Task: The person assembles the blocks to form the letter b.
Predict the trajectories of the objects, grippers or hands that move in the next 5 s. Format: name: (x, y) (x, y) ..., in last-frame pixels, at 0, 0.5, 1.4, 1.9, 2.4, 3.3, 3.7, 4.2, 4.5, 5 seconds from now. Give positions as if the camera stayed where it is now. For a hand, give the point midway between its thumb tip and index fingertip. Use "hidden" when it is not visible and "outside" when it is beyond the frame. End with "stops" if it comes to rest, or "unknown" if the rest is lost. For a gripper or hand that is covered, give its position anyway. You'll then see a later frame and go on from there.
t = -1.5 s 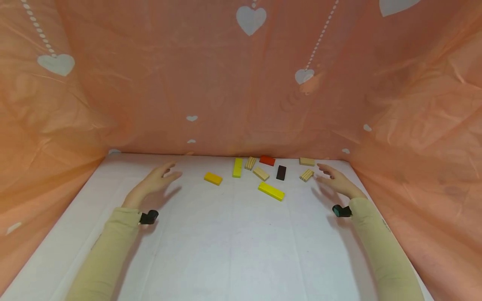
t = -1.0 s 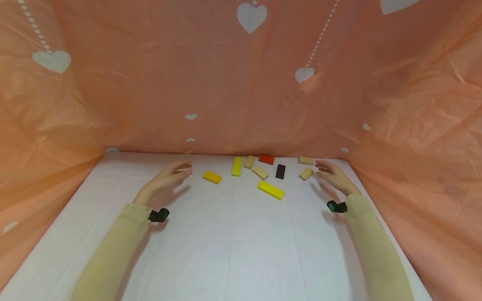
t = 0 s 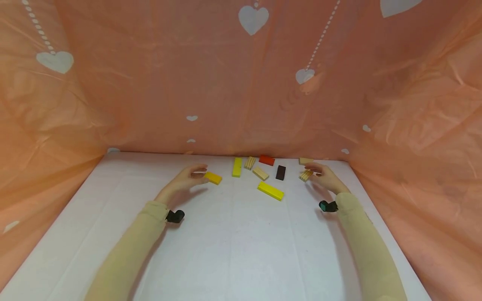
short orange-yellow block: (213, 178) (213, 177) (213, 180) (214, 182) (214, 183) (213, 184) (213, 180) (217, 186) (219, 195) (229, 215)
striped wooden block: (306, 175) (306, 176) (304, 177) (305, 178) (305, 179) (305, 181) (305, 178) (296, 174) (286, 175) (263, 188)
left hand: (204, 173) (210, 176) (210, 178) (210, 182) (211, 185) (210, 186) (209, 181) (213, 186) (214, 194) (225, 215)
right hand: (305, 171) (303, 172) (302, 173) (302, 177) (301, 179) (299, 180) (302, 175) (294, 169) (283, 170) (261, 183)

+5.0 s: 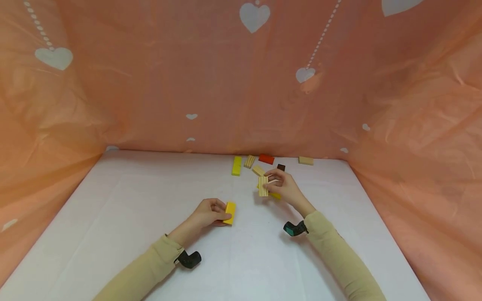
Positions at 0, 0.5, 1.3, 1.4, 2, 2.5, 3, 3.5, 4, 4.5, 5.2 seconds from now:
short orange-yellow block: (230, 213) (236, 223) stops
striped wooden block: (263, 186) (251, 197) (243, 202) (242, 202) (238, 204) stops
left hand: (225, 214) (231, 224) stops
right hand: (261, 181) (248, 192) (240, 196) (240, 197) (237, 200) (236, 201) (235, 202) (235, 203) (235, 203) (236, 200) (259, 181)

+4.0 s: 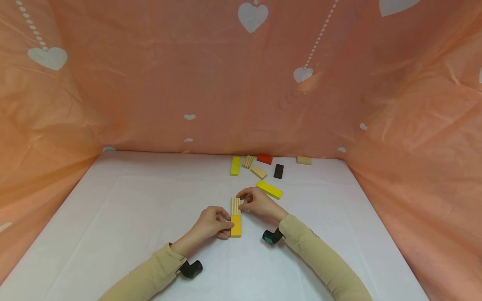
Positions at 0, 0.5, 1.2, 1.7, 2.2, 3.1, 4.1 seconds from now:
long yellow block: (270, 190) (270, 190) (270, 190) (270, 190) (268, 190) (267, 190) (260, 188)
right hand: (233, 203) (235, 200) (258, 181) (267, 181) (268, 186) (264, 191) (257, 187)

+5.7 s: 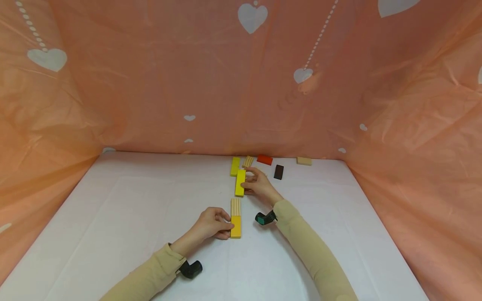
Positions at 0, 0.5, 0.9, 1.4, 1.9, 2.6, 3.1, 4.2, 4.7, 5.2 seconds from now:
right hand: (239, 177) (235, 179) (234, 180) (234, 181) (234, 183) (237, 168) (234, 165) (230, 164) (229, 164) (233, 167)

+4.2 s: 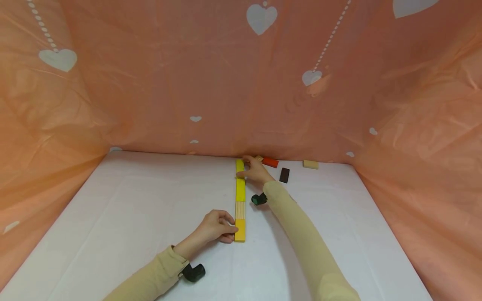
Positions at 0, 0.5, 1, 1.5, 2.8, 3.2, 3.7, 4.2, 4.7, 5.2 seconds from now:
right hand: (235, 166) (235, 166) (238, 169) (237, 169) (239, 167) (240, 167) (239, 166) (239, 167) (241, 163) (258, 154)

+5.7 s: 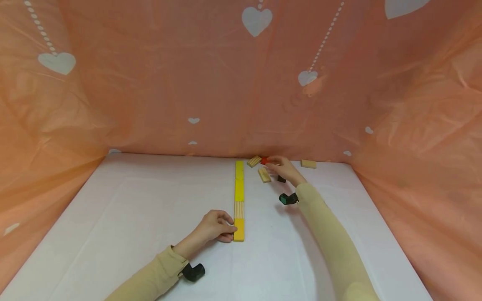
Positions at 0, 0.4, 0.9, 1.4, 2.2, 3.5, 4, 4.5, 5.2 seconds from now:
plain wooden block: (264, 176) (264, 175) (262, 176) (261, 177) (255, 189) (252, 193) stops
right hand: (263, 162) (260, 172) (261, 175) (259, 177) (252, 188) (249, 195) (249, 195) (254, 186) (275, 169)

